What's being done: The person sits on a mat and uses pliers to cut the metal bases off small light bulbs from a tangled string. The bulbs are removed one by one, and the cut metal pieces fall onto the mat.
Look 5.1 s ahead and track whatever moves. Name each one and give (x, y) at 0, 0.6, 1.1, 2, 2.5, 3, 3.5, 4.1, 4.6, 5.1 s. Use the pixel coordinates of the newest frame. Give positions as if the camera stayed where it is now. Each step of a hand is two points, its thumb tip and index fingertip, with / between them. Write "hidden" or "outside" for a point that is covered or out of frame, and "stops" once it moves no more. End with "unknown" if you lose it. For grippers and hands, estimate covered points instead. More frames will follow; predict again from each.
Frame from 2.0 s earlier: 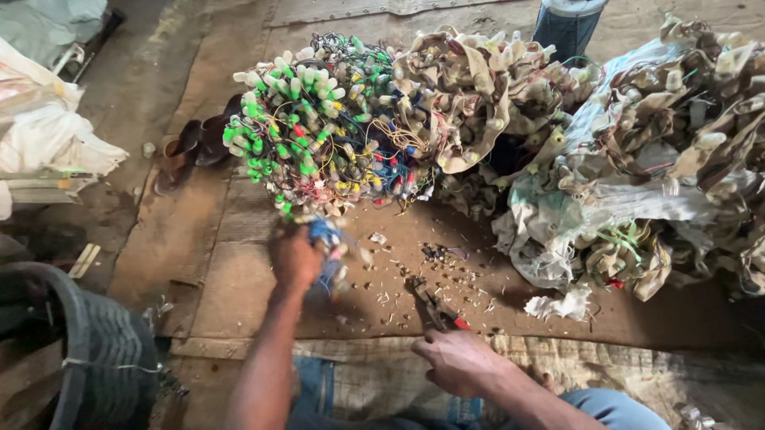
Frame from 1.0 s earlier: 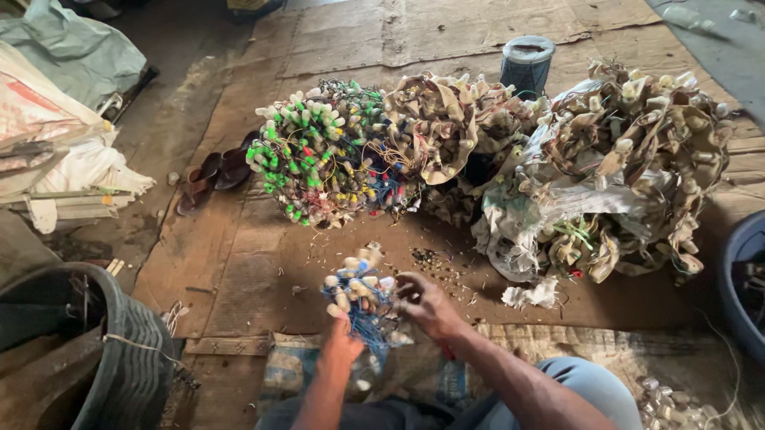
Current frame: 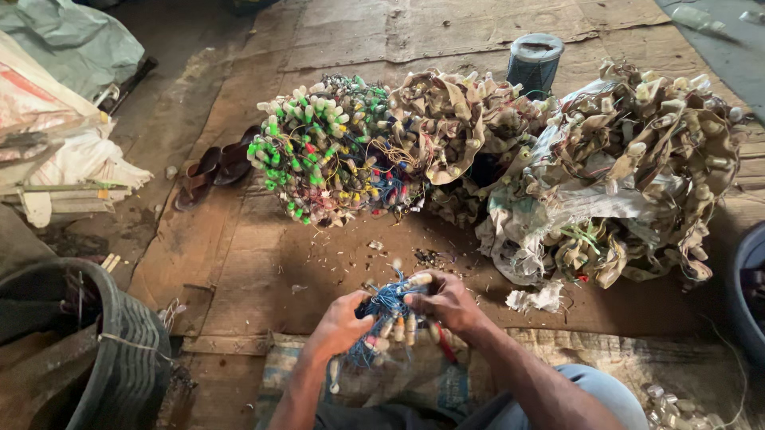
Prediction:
tangled blue-wired string of small bulbs: (385, 313) (390, 334) (384, 325) (361, 295) (361, 306) (348, 308) (341, 303) (358, 307) (348, 303) (364, 313)
left hand: (370, 317)/(375, 304) (363, 320)/(379, 307) (384, 329)/(379, 332) (351, 291)/(344, 276) (346, 286)/(342, 284) (321, 313)/(305, 305) (332, 295)/(324, 304) (320, 285)/(340, 295) (350, 306)/(337, 268) (355, 333)/(372, 289)
right hand: (405, 299)/(406, 288) (395, 333)/(394, 276) (442, 268)/(437, 259) (406, 299)/(398, 278) (403, 295)/(402, 291) (415, 338)/(410, 328) (421, 339)/(403, 320) (404, 286)/(398, 277) (389, 383)/(360, 360) (409, 294)/(407, 294)

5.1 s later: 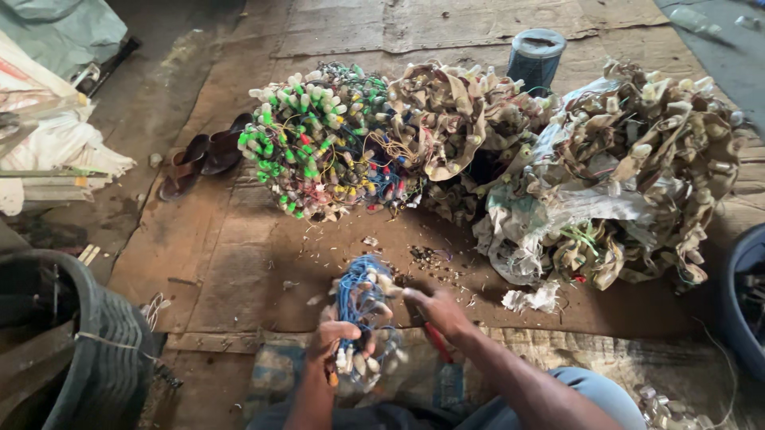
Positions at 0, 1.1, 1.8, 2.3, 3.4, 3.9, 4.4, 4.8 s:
tangled blue-wired string of small bulbs: (362, 313) (394, 317) (374, 304) (344, 298) (332, 288) stops
left hand: (354, 334)/(371, 289) (389, 348)/(402, 328) (385, 318)/(388, 323) (351, 295)/(359, 301) (383, 312)/(380, 311) (383, 314)/(381, 313) (382, 310)/(383, 292) (385, 309)/(384, 297)
right hand: (408, 294)/(405, 293) (424, 283)/(412, 290) (361, 254)/(361, 216) (425, 357)/(423, 352) (399, 297)/(395, 294) (400, 298)/(400, 299) (391, 300)/(390, 295) (391, 291)/(395, 301)

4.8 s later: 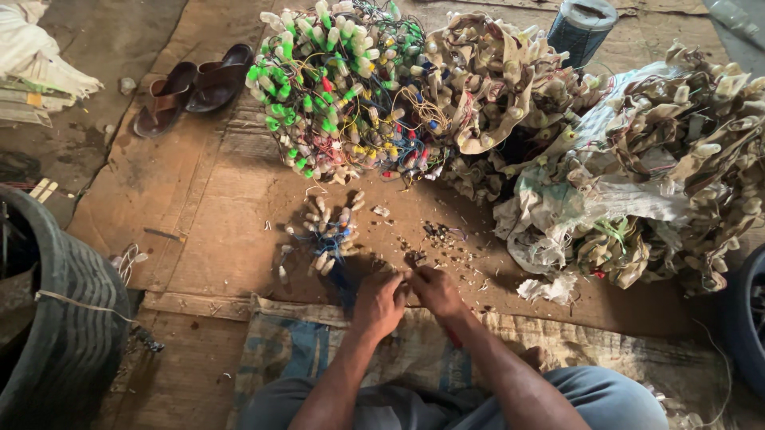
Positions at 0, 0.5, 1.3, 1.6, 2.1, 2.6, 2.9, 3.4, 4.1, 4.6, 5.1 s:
red-handled pliers: (443, 319) (443, 319) (441, 291) (422, 306) (416, 309) (415, 309) (413, 302) (408, 300) stops
left hand: (403, 291)/(402, 277) (393, 294)/(396, 282) (386, 278)/(384, 274) (379, 271)/(375, 267) (377, 271)/(374, 267) (376, 270)/(372, 267) (374, 269)/(370, 265) (368, 265)/(366, 262) (369, 268)/(366, 264) (368, 272)/(367, 266) (373, 268)/(371, 262)
right hand: (407, 271)/(407, 281) (412, 282)/(409, 291) (450, 311)/(452, 310) (441, 341)/(437, 328) (431, 337)/(424, 330) (431, 338)/(419, 320) (429, 339)/(428, 334) (422, 335)/(431, 328) (418, 337)/(417, 328) (417, 321)/(419, 315) (402, 318)/(414, 320)

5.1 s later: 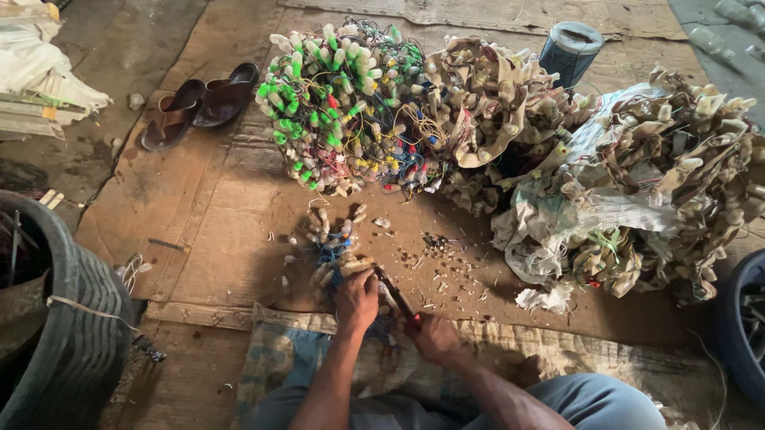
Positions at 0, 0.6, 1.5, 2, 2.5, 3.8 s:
red-handled pliers: (404, 307) (403, 308) (424, 292) (435, 327) stops
left hand: (374, 276)/(372, 270) (374, 277)/(372, 271) (370, 271)/(371, 277) (386, 297)/(379, 289) (385, 288)/(383, 288) (390, 297)/(388, 293)
right hand: (403, 325)/(413, 328) (397, 325)/(414, 332) (422, 310)/(418, 314) (426, 312)/(434, 310) (398, 297)/(390, 277) (406, 280)/(402, 276)

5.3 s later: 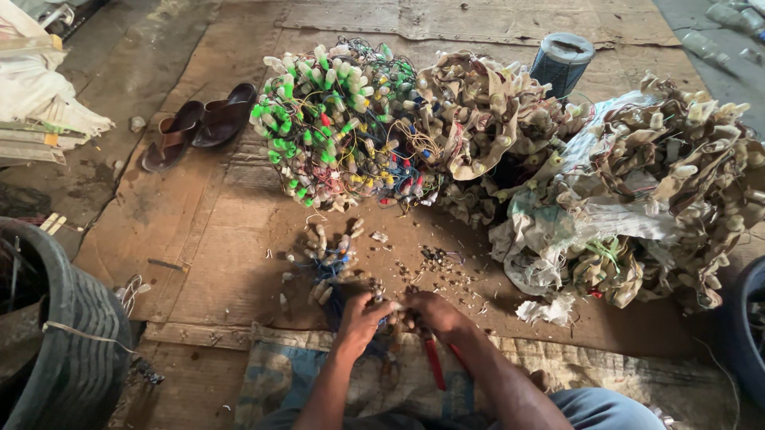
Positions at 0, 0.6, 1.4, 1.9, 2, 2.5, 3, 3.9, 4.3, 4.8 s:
red-handled pliers: (433, 343) (433, 343) (433, 343) (433, 343) (433, 343) (433, 343) (433, 343) (430, 327) (401, 350) (400, 341)
left hand: (391, 303)/(391, 302) (389, 299)/(388, 299) (393, 301)/(382, 280) (388, 302)/(391, 293) (389, 303)/(392, 293) (396, 307)/(389, 295) (394, 306)/(392, 296) (376, 292)/(376, 286) (367, 289)/(366, 283) (373, 291)/(370, 287)
right hand: (404, 299)/(401, 315) (403, 296)/(398, 295) (405, 298)/(402, 297) (422, 289)/(413, 283) (415, 288)/(410, 287) (408, 297)/(404, 296) (491, 302)/(489, 299) (432, 361)/(429, 342) (417, 387)/(416, 373) (419, 378)/(406, 357)

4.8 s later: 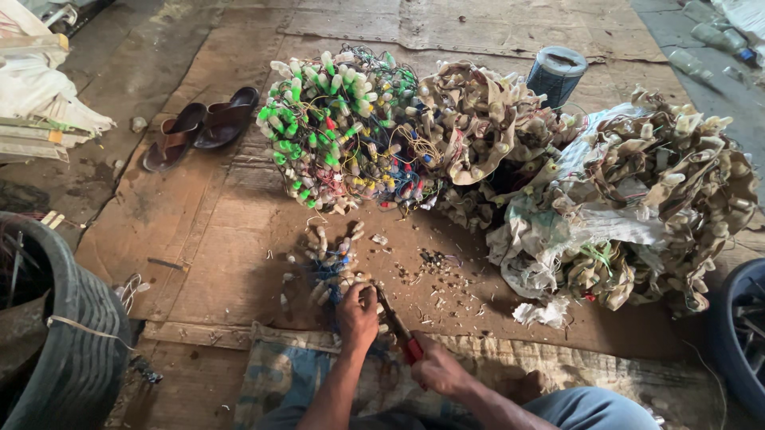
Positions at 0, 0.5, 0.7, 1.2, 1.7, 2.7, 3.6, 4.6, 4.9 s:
red-handled pliers: (402, 333) (404, 325) (408, 332) (419, 309) (414, 280) (422, 281) (399, 317) (421, 301) (422, 327)
left hand: (373, 288)/(369, 285) (376, 291)/(374, 286) (375, 290)/(373, 286) (383, 299)/(378, 295) (396, 312)/(390, 311) (376, 292)/(375, 289) (362, 291)/(364, 288) (363, 283)/(366, 278) (357, 283)/(364, 277)
right hand: (418, 372)/(405, 352) (396, 347)/(412, 355) (403, 342)/(406, 358) (413, 328)/(417, 332) (401, 297)/(405, 290) (416, 292)/(419, 285) (398, 345)/(407, 336) (415, 309)/(424, 322) (422, 336)/(427, 348)

